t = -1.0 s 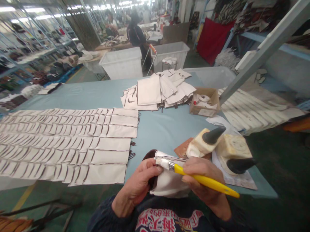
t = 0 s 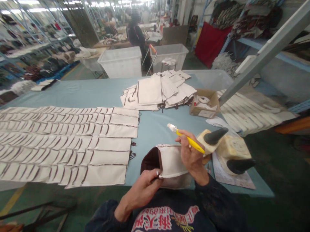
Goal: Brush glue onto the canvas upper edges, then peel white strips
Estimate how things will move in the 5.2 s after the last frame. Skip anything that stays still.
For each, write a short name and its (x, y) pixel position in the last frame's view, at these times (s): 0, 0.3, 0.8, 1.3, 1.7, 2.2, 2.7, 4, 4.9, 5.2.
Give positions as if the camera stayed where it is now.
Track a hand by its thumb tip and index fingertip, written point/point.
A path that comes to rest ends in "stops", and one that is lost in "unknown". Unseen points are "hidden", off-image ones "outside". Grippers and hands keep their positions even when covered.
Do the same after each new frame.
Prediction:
yellow-handled glue brush: (186, 139) (208, 180) (206, 182) (210, 176) (216, 165) (202, 165) (209, 174) (189, 148) (194, 189) (195, 196)
cream canvas upper with brown lining: (170, 165) (164, 168) (168, 162) (170, 163) (173, 165) (175, 168) (175, 174) (170, 170) (168, 166) (166, 166)
left hand: (164, 177)/(165, 188) (162, 177)/(158, 189) (164, 176)/(165, 187) unknown
right hand: (184, 138)/(179, 135) (199, 172)/(192, 172) (199, 178)/(192, 183) (202, 171)/(196, 177) (213, 159)/(203, 166) (194, 163)/(188, 162) (197, 168)/(190, 168) (188, 148)/(184, 145) (189, 186)/(183, 190) (190, 194)/(184, 197)

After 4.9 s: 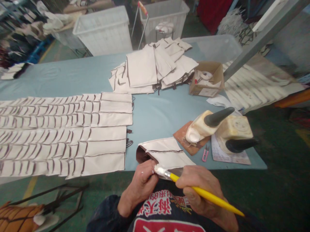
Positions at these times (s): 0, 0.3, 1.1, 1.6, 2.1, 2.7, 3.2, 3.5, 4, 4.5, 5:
yellow-handled glue brush: (195, 189) (195, 198) (219, 180) (213, 154) (204, 160) (209, 158) (179, 141) (176, 138) (183, 132) (223, 188) (218, 217)
cream canvas upper with brown lining: (165, 156) (163, 157) (169, 162) (178, 163) (185, 178) (180, 171) (173, 163) (168, 161) (171, 155) (172, 161) (176, 162)
left hand: (156, 170)/(159, 180) (154, 173)/(161, 182) (160, 173)/(164, 185) (169, 168)/(173, 175) (180, 171)/(178, 169) (172, 166)/(172, 161) (170, 160)/(169, 155) (165, 157)/(167, 152) (162, 167)/(163, 173) (161, 172)/(168, 180) (166, 177)/(173, 185)
right hand: (188, 188)/(180, 188) (189, 198)/(182, 196) (208, 176)/(199, 178) (213, 149)/(200, 156) (197, 156)/(189, 158) (197, 152)/(188, 155) (178, 142)/(173, 138) (174, 137)/(169, 137) (182, 130)/(178, 130) (209, 184)/(200, 187) (213, 216)/(201, 216)

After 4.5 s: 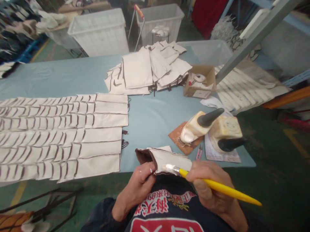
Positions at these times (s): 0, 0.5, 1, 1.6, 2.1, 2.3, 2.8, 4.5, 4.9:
yellow-handled glue brush: (208, 183) (207, 217) hidden hidden (243, 158) (212, 153) (216, 154) hidden (215, 192)
cream canvas upper with brown lining: (165, 160) (169, 161) (169, 161) (179, 158) (179, 163) (179, 164) (176, 160) (162, 141) (165, 146)
left hand: (154, 172)/(161, 179) (158, 177)/(165, 183) (160, 177)/(167, 183) (171, 158)/(174, 155) (171, 159)/(175, 156) (170, 160)/(174, 157) (166, 157)/(169, 154) (160, 164)/(166, 171) (161, 166)/(167, 170)
right hand: (196, 180)/(189, 184) (197, 209)/(187, 211) (202, 194)/(194, 198) (217, 157)/(207, 160) (204, 149)/(195, 151) (191, 147)/(185, 150) (192, 148)/(186, 150) (223, 177)/(211, 176) (193, 180)/(188, 187)

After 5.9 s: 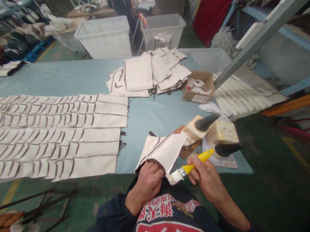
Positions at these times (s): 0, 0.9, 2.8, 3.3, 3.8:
yellow-handled glue brush: (191, 166) (203, 145) (190, 142) stops
cream canvas upper with brown lining: (162, 151) (155, 149) (155, 146) (142, 156) (131, 162)
left hand: (160, 174)/(166, 177) (143, 159)/(145, 154) (138, 149)/(145, 151) (132, 169)/(131, 172) (102, 181)/(107, 180)
right hand: (193, 154)/(189, 165) (200, 142)/(196, 143) unknown

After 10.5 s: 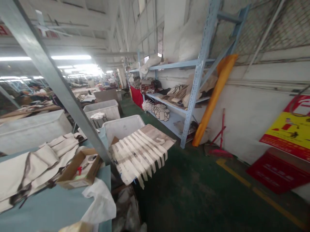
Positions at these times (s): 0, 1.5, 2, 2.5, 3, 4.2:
short white strip: hidden (163, 141) (163, 141) (163, 141) (164, 142) (165, 134)

